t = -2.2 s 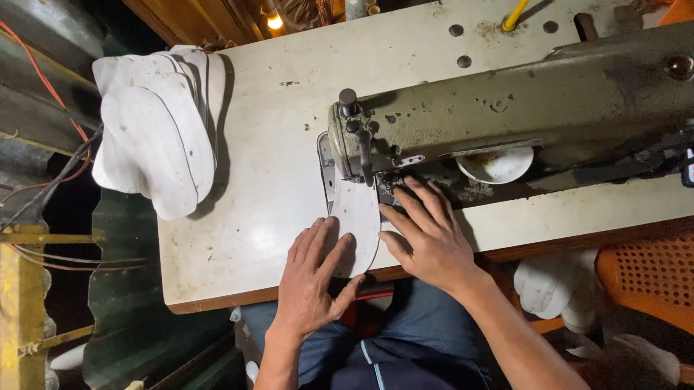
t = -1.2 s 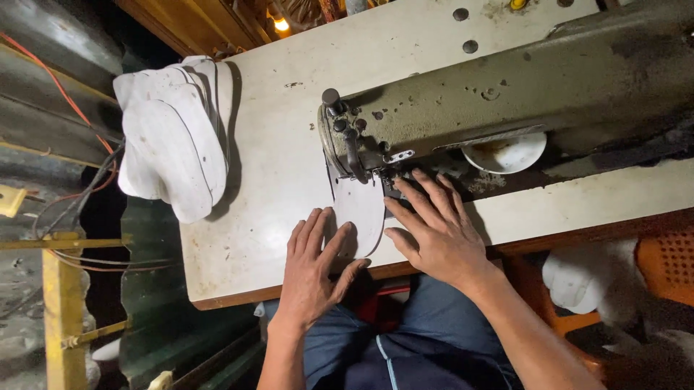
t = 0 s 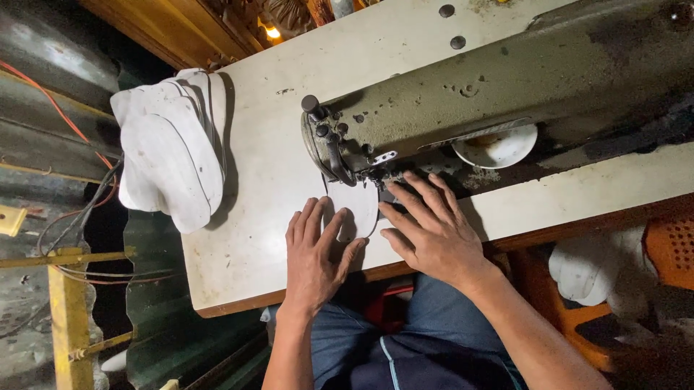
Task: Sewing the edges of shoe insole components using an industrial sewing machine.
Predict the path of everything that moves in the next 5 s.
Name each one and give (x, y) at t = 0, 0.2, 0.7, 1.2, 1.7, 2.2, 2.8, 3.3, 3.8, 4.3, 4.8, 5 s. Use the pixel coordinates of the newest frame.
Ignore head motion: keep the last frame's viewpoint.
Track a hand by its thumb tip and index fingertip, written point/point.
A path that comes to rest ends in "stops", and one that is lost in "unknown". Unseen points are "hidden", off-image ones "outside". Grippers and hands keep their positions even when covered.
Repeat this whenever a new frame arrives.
white shoe insole: (352, 200) (353, 198) (353, 195) (351, 193) (350, 191) (314, 160) (314, 205) (350, 229) (362, 218) (361, 212) (357, 206) (356, 204)
left hand: (362, 242)/(345, 211) (357, 241)/(342, 206) (323, 182)/(328, 162) (327, 177)/(330, 156) (329, 178)/(327, 155) (337, 196)/(325, 167) (345, 236)/(331, 211) (382, 275)/(363, 244) (392, 281)/(383, 258) (384, 265)/(373, 245) (376, 254)/(366, 234) (374, 250)/(364, 229)
right hand: (382, 232)/(381, 210) (382, 233)/(381, 211) (380, 233)/(379, 204) (379, 234)/(379, 206) (378, 235)/(376, 198) (378, 237)/(377, 200) (384, 236)/(382, 199) (389, 233)/(387, 197) (395, 228)/(386, 201) (396, 229)/(383, 208) stops

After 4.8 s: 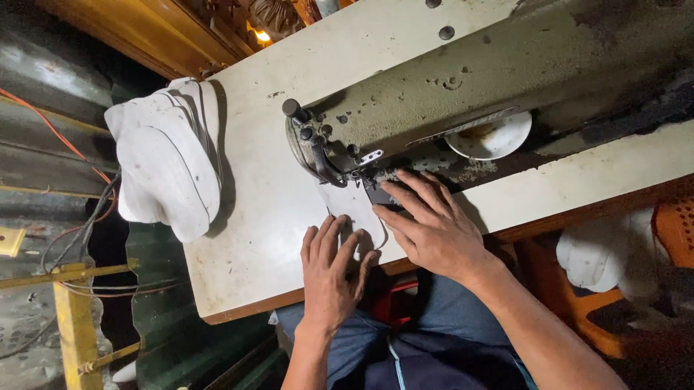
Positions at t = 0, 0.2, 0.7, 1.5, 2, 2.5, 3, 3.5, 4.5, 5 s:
white shoe insole: (350, 206) (348, 203) (347, 197) (343, 193) (337, 187) (315, 164) (296, 202) (327, 223) (367, 222) (359, 213)
left hand: (372, 253)/(360, 233) (369, 249)/(358, 228) (364, 236)/(348, 209) (346, 216)/(332, 178) (345, 206)/(329, 165) (340, 205)/(321, 174) (351, 238)/(329, 206) (362, 252)/(339, 224) (404, 288)/(389, 254) (382, 281)/(369, 250)
right hand: (392, 226)/(375, 209) (391, 226)/(375, 209) (382, 228)/(377, 213) (370, 242)/(370, 202) (371, 243)/(370, 202) (372, 242)/(372, 204) (376, 243)/(379, 206) (425, 280)/(427, 253) (571, 248)/(599, 234) (580, 247)/(624, 234)

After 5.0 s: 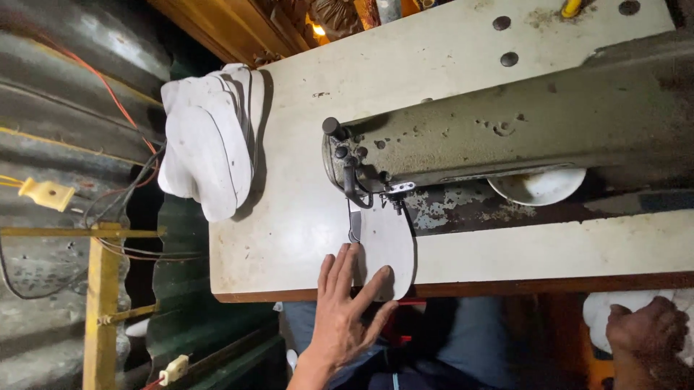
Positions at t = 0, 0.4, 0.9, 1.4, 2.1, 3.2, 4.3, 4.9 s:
white shoe insole: (384, 230) (377, 226) (365, 216) (350, 214) (342, 214) (338, 202) (338, 178) (336, 167)
white shoe insole: (629, 314) (633, 317) (675, 339) (587, 366) (420, 323) (387, 344) (379, 322) (384, 306)
left hand: (394, 303)/(387, 269) (381, 296)/(374, 262) (369, 286)/(362, 253) (352, 279)/(350, 251) (350, 271)/(347, 245) (350, 259)/(343, 238) (347, 260)/(353, 232) (349, 246)/(352, 223)
right hand: (616, 306)/(671, 304) (637, 295)/(646, 300) outside (608, 373)/(619, 371) (451, 329)/(444, 282) (409, 322)/(386, 302) (414, 284)/(370, 271) (409, 269)/(377, 255)

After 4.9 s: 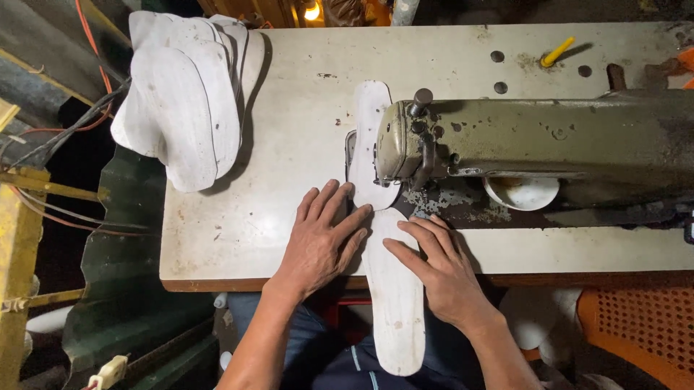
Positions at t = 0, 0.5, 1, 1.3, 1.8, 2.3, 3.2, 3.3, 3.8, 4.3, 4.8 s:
white shoe insole: (369, 146) (368, 136) (366, 125) (367, 119) (359, 104) (349, 107) (192, 86) (178, 92) (181, 106) stops
white shoe insole: (395, 291) (389, 276) (386, 263) (380, 256) (382, 242) (382, 231) (382, 215) (381, 214) (379, 206) (377, 198) (377, 192)
left hand: (363, 230)/(369, 206) (362, 216)/(368, 193) (355, 199)/(365, 179) (356, 185)/(367, 165) (349, 162)/(354, 143) (348, 150)/(328, 120) (195, 146)/(172, 114) (181, 142)/(145, 110) (363, 235)/(354, 198) (380, 258)/(371, 215) (382, 258)/(372, 215)
right hand: (419, 257)/(388, 242) (419, 250)/(386, 228) (420, 242)/(388, 217) (406, 267)/(387, 214) (409, 262)/(390, 227) (407, 242)/(389, 225) (401, 255)/(390, 239) (401, 255)/(391, 239) (389, 260)/(388, 236) (382, 262)/(384, 230) (387, 255)/(388, 230)

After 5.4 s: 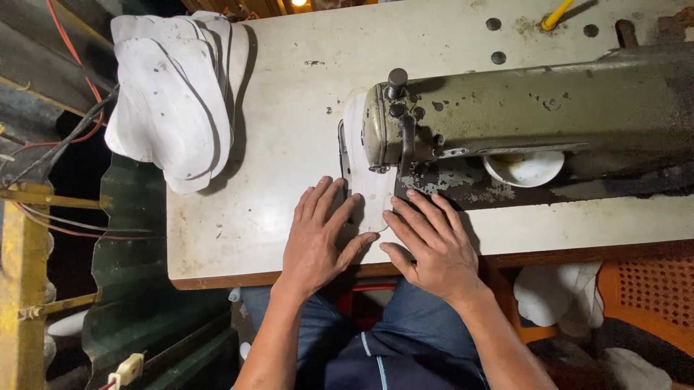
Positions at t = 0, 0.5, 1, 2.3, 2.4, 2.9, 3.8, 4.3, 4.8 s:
white shoe insole: (368, 175) (375, 178) (373, 174) (349, 140) (347, 139) (323, 165) (370, 230) (386, 219) (386, 209)
left hand: (375, 237)/(359, 198) (341, 179)/(347, 155) (357, 152)/(362, 124) (359, 167)/(352, 135) (357, 167)/(349, 136) (345, 202)/(338, 174) (392, 284)/(375, 247) (400, 289)/(398, 254) (389, 278)/(392, 246)
right hand: (381, 242)/(382, 214) (384, 247)/(386, 212) (384, 246)/(388, 210) (384, 251)/(389, 211) (385, 251)/(391, 212) (392, 253)/(398, 216) (395, 250)/(405, 215) stops

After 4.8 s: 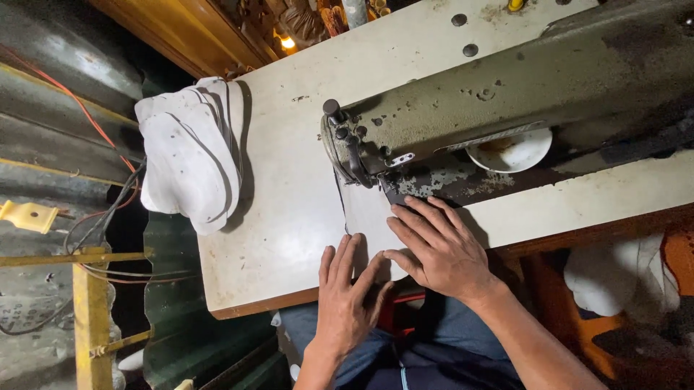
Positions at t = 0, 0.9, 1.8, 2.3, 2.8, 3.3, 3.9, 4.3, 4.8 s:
white shoe insole: (371, 217) (367, 210) (366, 202) (365, 200) (366, 196) (360, 192) (350, 185) (335, 160) (320, 178)
left hand: (389, 282)/(382, 250) (374, 266)/(368, 235) (367, 246)/(358, 218) (363, 236)/(356, 210) (358, 231)/(349, 192) (361, 225)/(350, 182) (362, 217)/(347, 171) (357, 218)/(339, 173) (355, 233)/(329, 194)
right hand: (385, 253)/(390, 220) (383, 252)/(389, 219) (384, 249)/(385, 219) (385, 249)/(385, 221) (383, 251)/(382, 215) (378, 258)/(376, 212) (375, 259)/(372, 216) stops

